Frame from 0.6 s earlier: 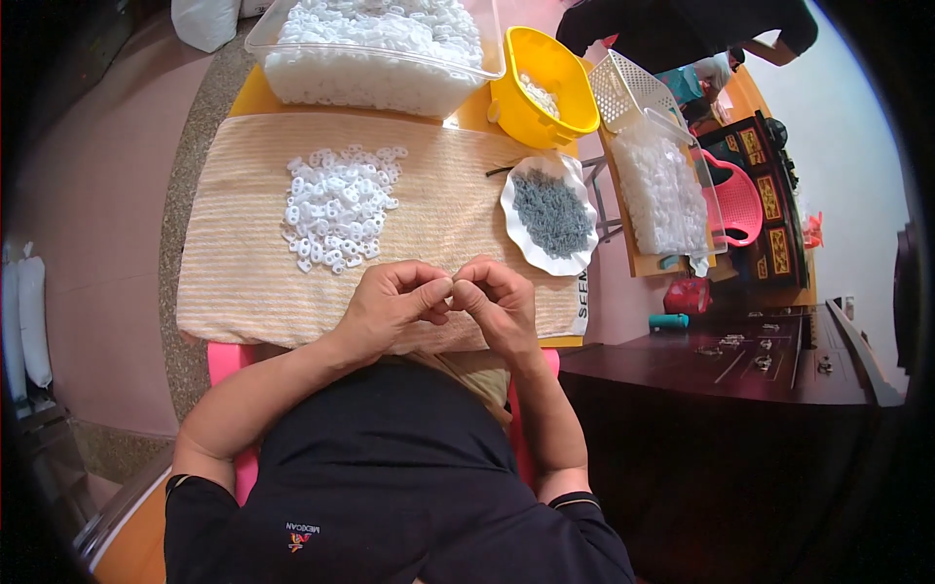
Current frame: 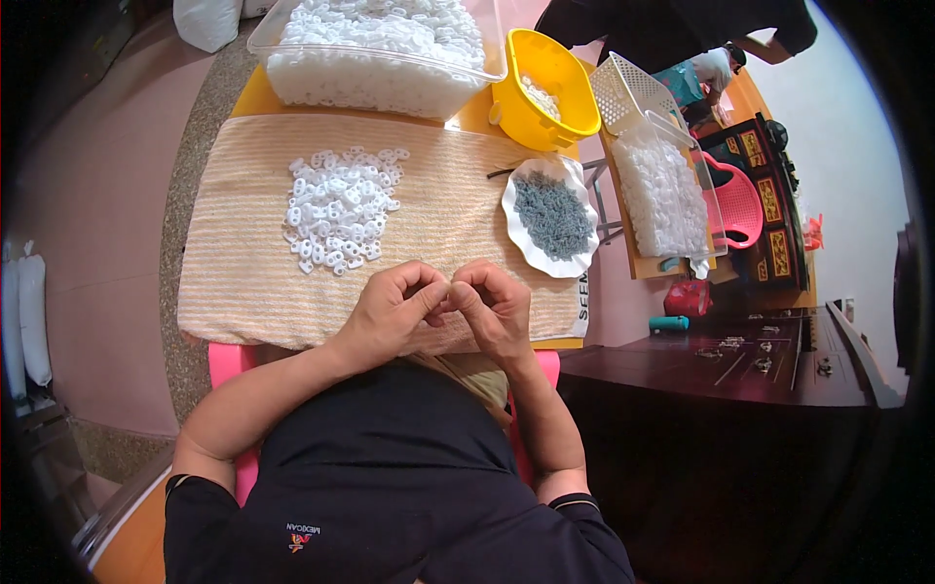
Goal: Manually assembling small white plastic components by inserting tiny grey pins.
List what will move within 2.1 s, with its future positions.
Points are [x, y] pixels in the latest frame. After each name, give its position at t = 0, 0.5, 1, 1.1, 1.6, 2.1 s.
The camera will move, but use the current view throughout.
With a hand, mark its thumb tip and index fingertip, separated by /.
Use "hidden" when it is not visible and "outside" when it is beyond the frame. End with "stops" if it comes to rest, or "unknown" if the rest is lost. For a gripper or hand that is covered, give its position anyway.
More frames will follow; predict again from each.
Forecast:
left hand: [445, 285]/[447, 296] [441, 280]/[443, 290] [439, 289]/[435, 285] stops

